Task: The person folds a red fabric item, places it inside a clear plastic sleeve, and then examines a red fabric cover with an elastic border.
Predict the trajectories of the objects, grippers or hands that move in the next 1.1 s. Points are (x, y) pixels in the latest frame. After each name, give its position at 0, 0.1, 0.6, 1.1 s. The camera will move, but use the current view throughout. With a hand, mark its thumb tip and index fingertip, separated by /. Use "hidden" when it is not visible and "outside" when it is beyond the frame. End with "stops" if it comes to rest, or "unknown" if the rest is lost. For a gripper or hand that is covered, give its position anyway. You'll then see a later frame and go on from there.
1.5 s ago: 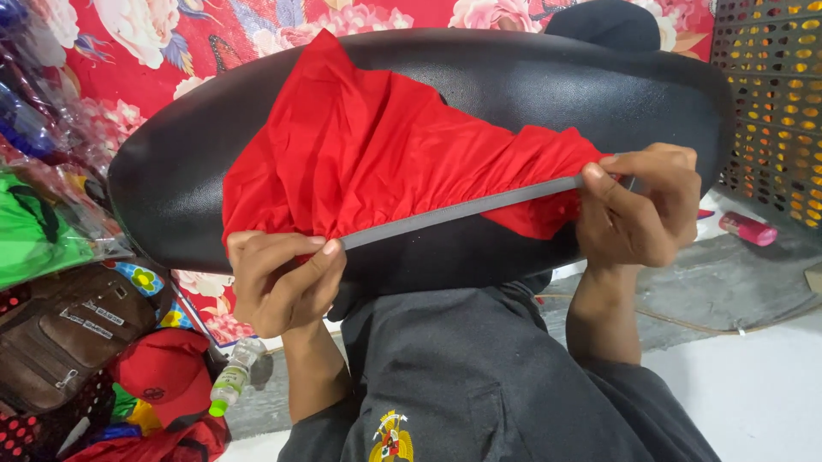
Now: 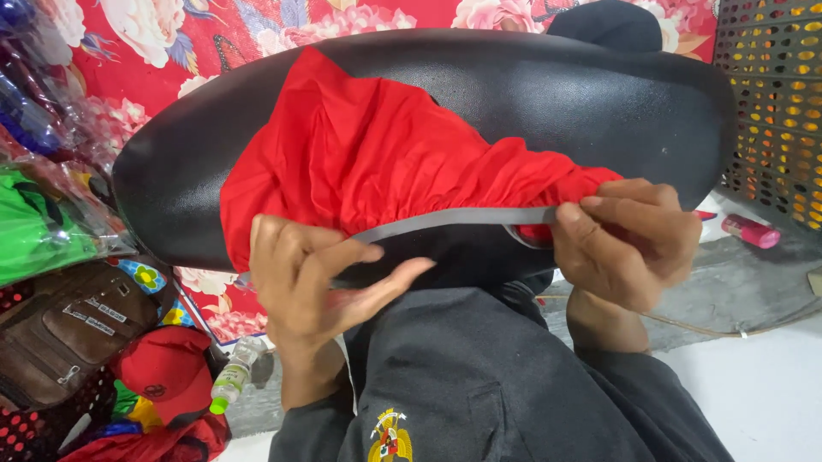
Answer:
red fabric cover with gray elastic border: (392, 160) (391, 162) (428, 169) (415, 143)
left hand: (434, 254)/(377, 252) (461, 250)/(427, 226) (385, 227)/(368, 233) (358, 210)/(349, 229)
right hand: (563, 198)/(571, 214) (558, 211)/(566, 224) (660, 224)/(677, 200) (602, 160)/(629, 145)

